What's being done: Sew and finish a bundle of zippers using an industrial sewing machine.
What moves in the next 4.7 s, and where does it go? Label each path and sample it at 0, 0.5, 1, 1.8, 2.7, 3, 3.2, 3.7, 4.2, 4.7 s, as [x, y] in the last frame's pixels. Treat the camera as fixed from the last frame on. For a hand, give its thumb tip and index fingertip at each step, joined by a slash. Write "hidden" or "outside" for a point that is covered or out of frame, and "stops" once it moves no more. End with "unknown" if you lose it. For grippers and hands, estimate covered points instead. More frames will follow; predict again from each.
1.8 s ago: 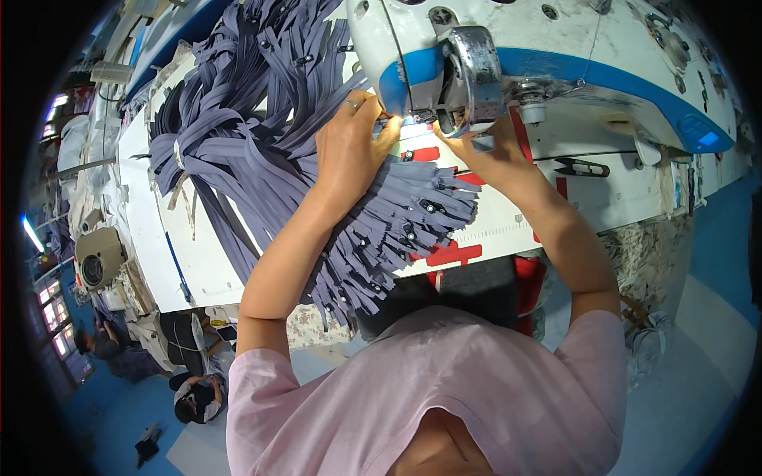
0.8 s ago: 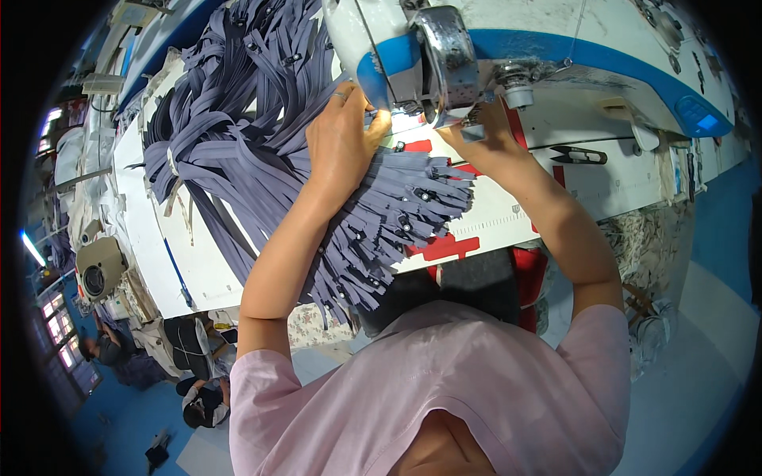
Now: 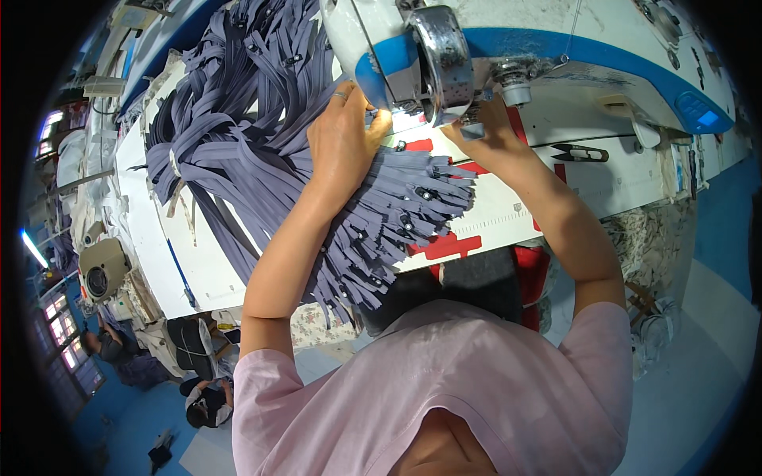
gray-purple zipper: [300, 138] [300, 141] [263, 124] hidden hidden hidden hidden hidden hidden hidden
gray-purple zipper: hidden hidden [342, 144] [323, 133] [320, 116] [320, 112] [320, 114] [319, 112] [314, 109] [312, 112]
left hand: [381, 113]/[362, 111] [383, 120]/[369, 112] [328, 97]/[326, 83] [388, 154]/[382, 145] [403, 134]/[400, 121] [402, 130]/[397, 121] [404, 130]/[397, 122] [400, 124]/[392, 118] [392, 113]/[378, 105] [393, 113]/[382, 98]
right hand: [442, 132]/[436, 106] [435, 131]/[432, 106] [433, 163]/[443, 149] [440, 136]/[442, 128] [434, 126]/[436, 111] [433, 127]/[435, 111] [434, 125]/[435, 112] [433, 127]/[433, 105] [431, 115]/[439, 108] [428, 113]/[444, 107]

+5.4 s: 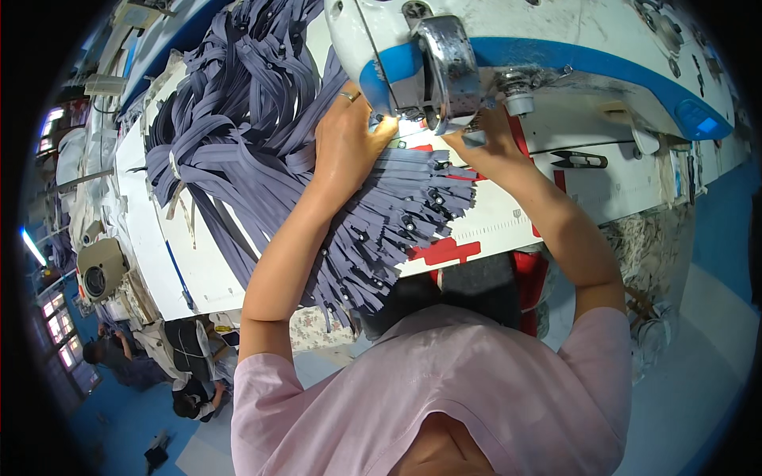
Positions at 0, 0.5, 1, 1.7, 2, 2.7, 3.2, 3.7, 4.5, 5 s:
gray-purple zipper: [311, 117] [312, 115] [312, 114] [292, 105] hidden hidden hidden hidden hidden hidden
gray-purple zipper: hidden hidden hidden [359, 149] [345, 148] [324, 163] [320, 165] [310, 152] [310, 146] [308, 140]
left hand: [389, 122]/[381, 106] [390, 121]/[383, 102] [391, 122]/[382, 105] [345, 95]/[339, 84] [428, 175]/[421, 151] [415, 165]/[409, 153] [410, 159]/[399, 153] [393, 130]/[384, 123] [396, 129]/[388, 124] [388, 125]/[372, 118]
right hand: [439, 126]/[441, 110] [444, 148]/[442, 107] [442, 138]/[444, 98] [449, 152]/[454, 138] [447, 161]/[453, 149] [425, 152]/[427, 151] [427, 153]/[429, 150] [425, 127]/[434, 118] [433, 127]/[442, 118] [433, 119]/[436, 109]

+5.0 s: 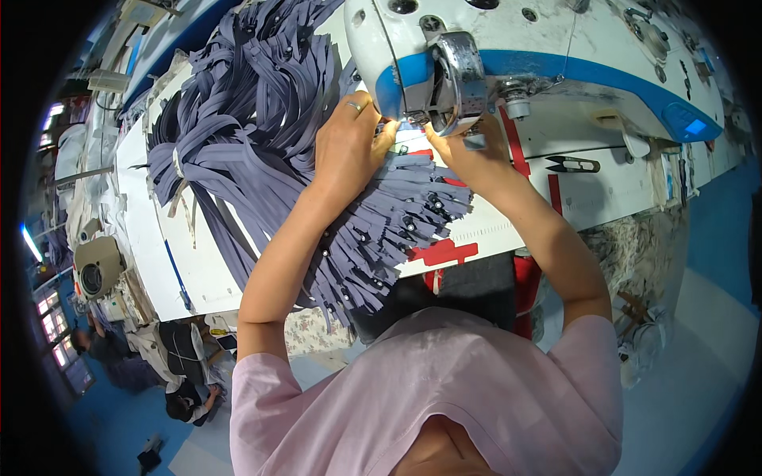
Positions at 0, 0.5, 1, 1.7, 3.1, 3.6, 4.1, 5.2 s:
gray-purple zipper: [312, 143] [312, 141] [312, 139] [311, 139] [277, 109] hidden hidden hidden
gray-purple zipper: hidden hidden hidden hidden [344, 148] [314, 154] [312, 142] [317, 136]
left hand: [389, 130]/[374, 123] [388, 129]/[373, 123] [387, 127]/[373, 118] [384, 129]/[370, 120] [338, 77]/[328, 59] [375, 162]/[386, 143] [383, 129]/[369, 121] [400, 138]/[398, 125]
right hand: [433, 125]/[436, 116] [428, 133]/[436, 127] [429, 129]/[437, 119] [430, 128]/[439, 114] [420, 166]/[425, 150] [425, 146]/[429, 146] [434, 136]/[442, 122] [429, 137]/[438, 117]

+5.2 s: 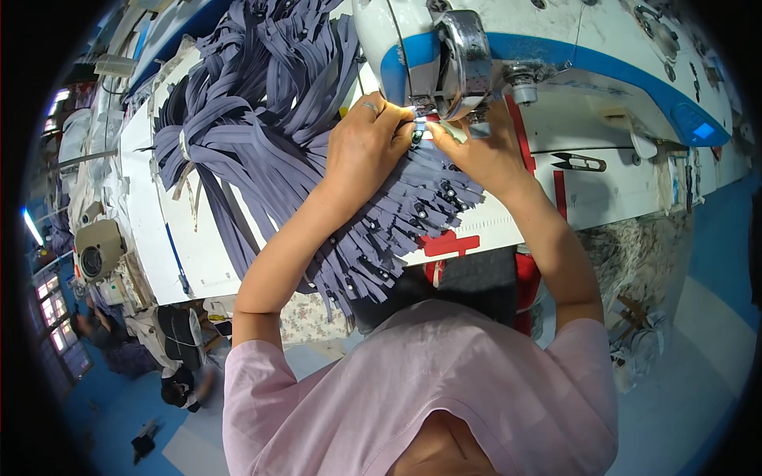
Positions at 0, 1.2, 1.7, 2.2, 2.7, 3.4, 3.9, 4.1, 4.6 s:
gray-purple zipper: [324, 121] [320, 123] [323, 117] [325, 109] [326, 108] [326, 107] [324, 108] [299, 97] hidden
gray-purple zipper: hidden hidden hidden hidden hidden hidden hidden [361, 128] [322, 139]
left hand: [407, 127]/[405, 114] [408, 119]/[400, 109] [403, 114]/[398, 102] [399, 119]/[394, 99] [403, 115]/[392, 111] [399, 121]/[396, 100] [398, 121]/[393, 102] [352, 80]/[353, 68] [401, 133]/[395, 124]
right hand: [436, 127]/[446, 107] [450, 115]/[444, 93] [435, 120]/[439, 103] [447, 121]/[444, 109] [439, 116]/[444, 109] [442, 120]/[442, 107] [442, 122]/[442, 90] [443, 135]/[446, 124] [448, 131]/[452, 113]

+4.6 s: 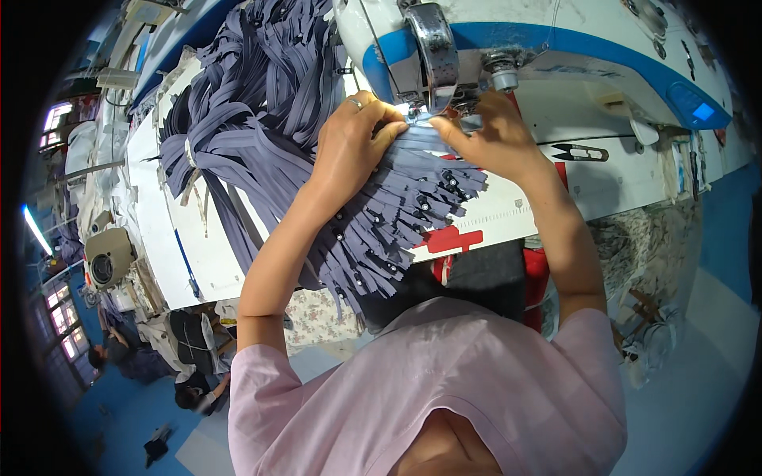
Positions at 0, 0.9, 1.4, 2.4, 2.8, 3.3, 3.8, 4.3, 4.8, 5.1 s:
left hand: [401, 131]/[395, 123] [411, 124]/[404, 114] [407, 121]/[394, 112] [400, 117]/[384, 118] [400, 113]/[389, 107] [396, 114]/[391, 104] [394, 115]/[389, 100] [394, 109]/[387, 98] [394, 113]/[385, 103] [391, 112]/[390, 105]
right hand: [448, 127]/[451, 109] [444, 121]/[447, 105] [444, 118]/[439, 93] [440, 115]/[446, 106] [447, 112]/[440, 91] [436, 119]/[439, 107] [436, 117]/[439, 110] [450, 109]/[444, 98] [442, 113]/[440, 88] [462, 117]/[465, 95]

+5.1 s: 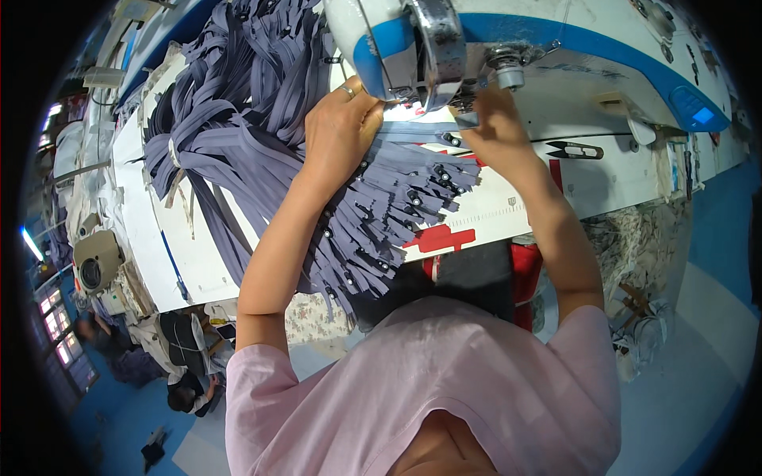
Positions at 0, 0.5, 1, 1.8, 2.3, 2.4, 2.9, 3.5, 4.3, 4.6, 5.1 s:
gray-purple zipper: [300, 137] [292, 114] hidden hidden hidden hidden hidden hidden hidden hidden hidden
gray-purple zipper: [383, 129] [367, 128] [330, 124] [319, 135] [314, 136] [314, 134] [314, 132] [313, 129] [313, 127] [314, 129] [300, 125]
left hand: [376, 110]/[376, 102] [364, 108]/[367, 97] [428, 137]/[423, 117] [411, 122]/[402, 119] [397, 110]/[382, 102] [397, 110]/[381, 101] [395, 113]/[381, 102] [395, 110]/[383, 95] [394, 109]/[381, 90] [395, 113]/[382, 100] [369, 87]/[362, 78]
right hand: [450, 114]/[453, 92] [437, 131]/[442, 121] [452, 131]/[453, 121] [447, 126]/[453, 114] [427, 112]/[433, 98] [427, 110]/[433, 98] [427, 112]/[440, 89] [429, 111]/[441, 79] [434, 105]/[444, 73] [435, 110]/[441, 77] [444, 154]/[451, 143]

